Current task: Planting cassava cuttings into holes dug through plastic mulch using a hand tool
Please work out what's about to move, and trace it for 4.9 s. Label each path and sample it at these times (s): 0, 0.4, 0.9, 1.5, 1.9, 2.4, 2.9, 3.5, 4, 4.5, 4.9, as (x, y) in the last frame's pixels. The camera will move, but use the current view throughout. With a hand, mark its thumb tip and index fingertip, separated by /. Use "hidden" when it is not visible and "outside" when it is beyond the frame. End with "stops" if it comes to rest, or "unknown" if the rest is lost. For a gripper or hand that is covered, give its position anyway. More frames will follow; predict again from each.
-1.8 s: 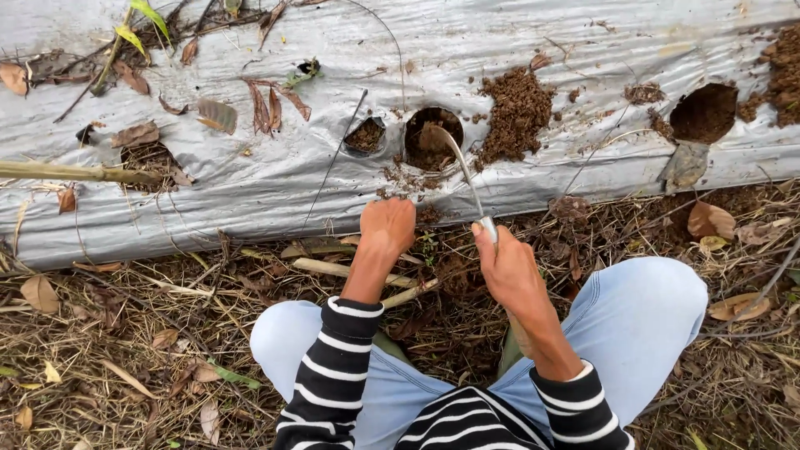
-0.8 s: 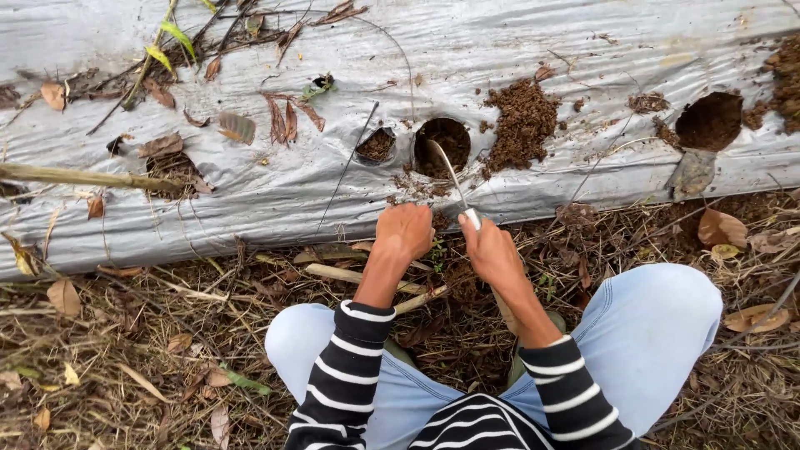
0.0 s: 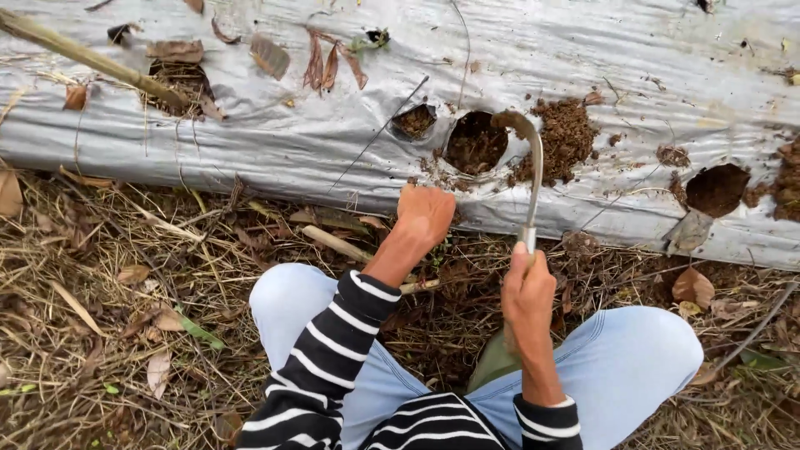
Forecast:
curved sickle with wooden handle: (530, 228) (527, 240) (494, 219) (503, 221) (484, 212) (503, 229) (505, 247) (480, 227) (495, 230) (493, 222) (510, 223)
left hand: (439, 209)/(432, 221) (443, 218)/(439, 225) (442, 219)/(437, 223) (430, 218)/(429, 225) (430, 220)/(426, 224) (434, 227)/(419, 214) (423, 227)/(413, 205) (416, 228)/(403, 207) (418, 232)/(404, 212) (416, 219)/(404, 200) (450, 144)/(452, 129)
right hand: (526, 251)/(510, 264) (528, 258)/(518, 275) (488, 233)/(483, 253) (498, 235)/(489, 253) (481, 225)/(472, 240) (504, 245)/(493, 263) (512, 268)/(499, 285) (481, 247)/(475, 262) (499, 250)/(486, 266) (495, 239)/(480, 256) (512, 242)/(498, 258)

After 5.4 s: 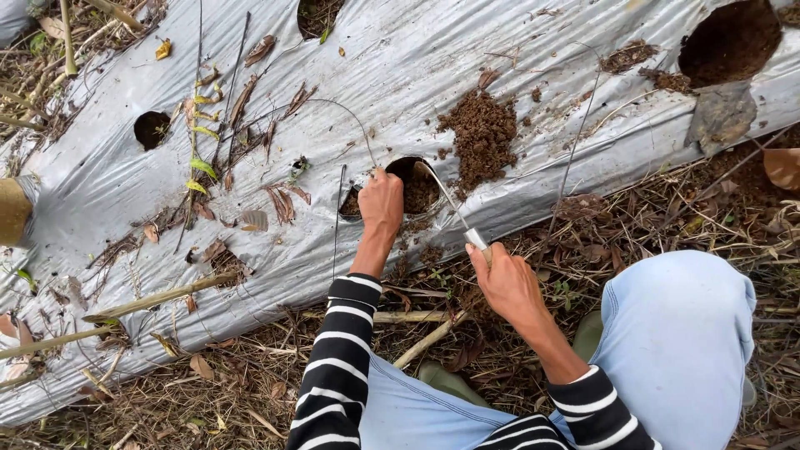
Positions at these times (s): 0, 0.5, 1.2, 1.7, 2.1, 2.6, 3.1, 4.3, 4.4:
curved sickle with wooden handle: (472, 235) (468, 236) (464, 230) (476, 243) (472, 223) (465, 234) (474, 243) (481, 220) (486, 234)
left hand: (386, 186)/(386, 185) (400, 209)/(398, 208) (404, 205)/(401, 204) (403, 208)/(402, 210) (432, 261)/(433, 259) (439, 256)/(439, 247) (457, 262)/(455, 239) (456, 262)/(447, 232) (459, 263)/(455, 236)
right hand: (478, 251)/(484, 269) (473, 252)/(482, 270) (469, 246)/(469, 265) (484, 263)/(492, 282) (475, 239)/(484, 255) (466, 246)/(488, 266) (472, 263)/(501, 280) (478, 236)/(505, 246) (482, 252)/(514, 264)

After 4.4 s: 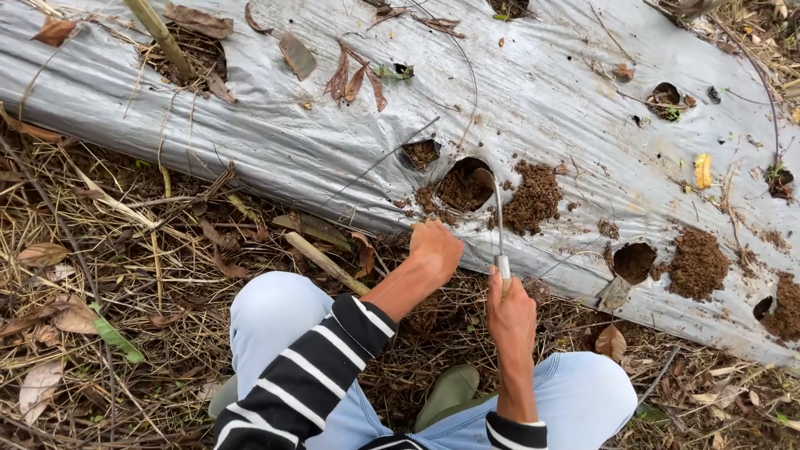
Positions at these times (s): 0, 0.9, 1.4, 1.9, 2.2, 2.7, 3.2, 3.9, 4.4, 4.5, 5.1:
curved sickle with wooden handle: (502, 259) (516, 288) (502, 288) (484, 272) (514, 289) (482, 271) (478, 266) (473, 267) (481, 261) (498, 279) (485, 255)
left hand: (435, 262)/(438, 239) (425, 269)/(429, 235) (422, 263)/(428, 239) (425, 262)/(428, 240) (423, 261)/(427, 240) (421, 263)/(426, 237) (414, 263)/(419, 237) (421, 262)/(424, 242) (422, 264)/(420, 245) (419, 266)/(417, 245) (417, 270)/(419, 246)
right hand: (497, 268)/(495, 291) (509, 306)/(511, 336) (498, 305)/(496, 330) (481, 283)/(474, 303) (509, 303)/(499, 327) (477, 277)/(465, 298) (476, 279)/(465, 301) (469, 279)/(462, 296) (477, 277)/(467, 292) (494, 295)/(481, 312) (479, 267)/(470, 284)

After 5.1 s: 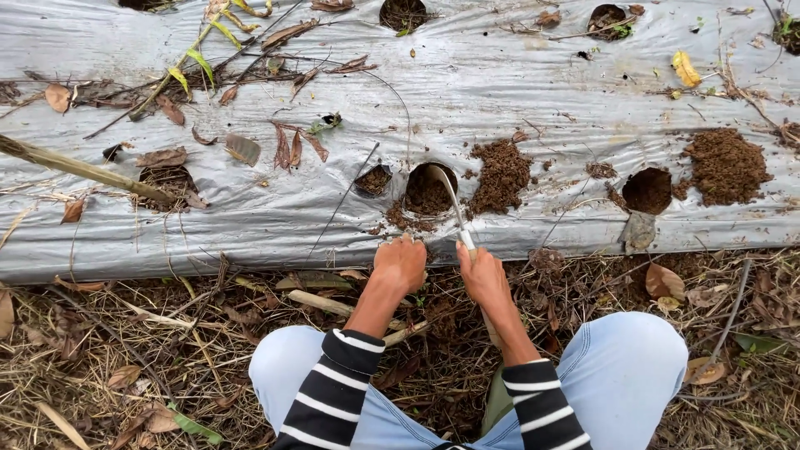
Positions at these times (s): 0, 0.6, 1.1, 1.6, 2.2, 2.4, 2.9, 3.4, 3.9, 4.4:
curved sickle with wooden handle: (465, 235) (480, 239) (490, 229) (498, 183) (494, 196) (497, 197) (493, 201) stops
left hand: (415, 274)/(411, 252) (411, 272)/(403, 245) (426, 218)/(422, 196) (421, 200)/(406, 186) (419, 205)/(404, 190) (418, 206)/(403, 195) (417, 211)/(404, 205) (421, 215)/(404, 210) (414, 216)/(400, 209) (416, 195)/(406, 196)
right hand: (461, 249)/(466, 266) (476, 253)/(481, 273) (482, 244)/(487, 267) (483, 204)/(487, 209) (482, 213)/(487, 222) (484, 215)/(488, 221) (479, 218)/(484, 224) stops

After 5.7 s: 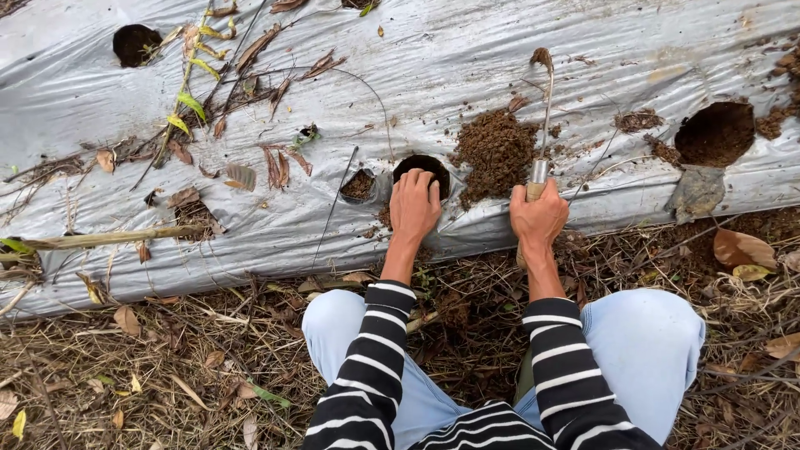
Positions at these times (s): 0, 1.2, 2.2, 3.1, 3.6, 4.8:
left hand: (435, 181)/(432, 174) (443, 196)/(433, 194) (496, 138)/(502, 122) (436, 191)/(421, 181) (445, 197)/(432, 185) (502, 175)/(500, 140)

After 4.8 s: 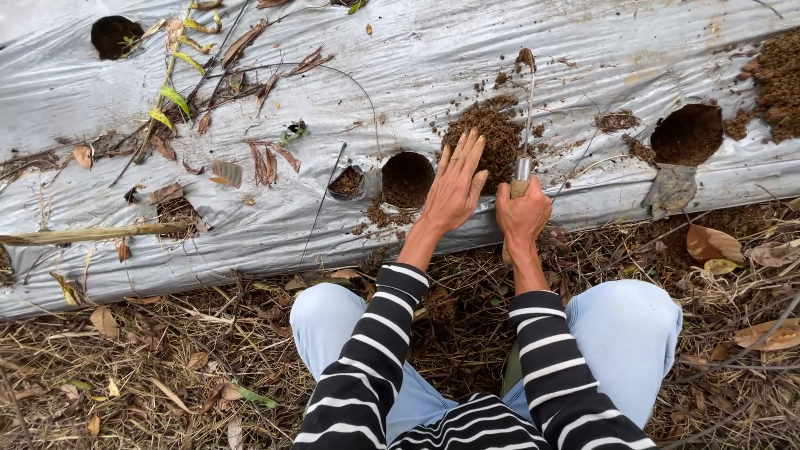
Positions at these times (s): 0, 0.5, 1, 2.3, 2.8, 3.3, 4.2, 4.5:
curved sickle with wooden handle: (524, 161) (482, 230) (450, 248) (447, 247) (443, 254) (446, 237) (468, 247) (462, 254)
left hand: (484, 170)/(483, 135) (399, 210)/(398, 208) (397, 229)/(396, 210) (383, 222)/(385, 210) (382, 232)/(385, 209) (387, 241)/(394, 211) (382, 250)/(385, 221) (378, 254)/(382, 226)
right hand: (506, 185)/(517, 190) (483, 250)/(479, 264) (451, 265)/(454, 285) (448, 260)/(456, 282) (438, 267)/(455, 290) (437, 245)/(453, 267) (465, 259)/(475, 285) (457, 266)/(471, 297)

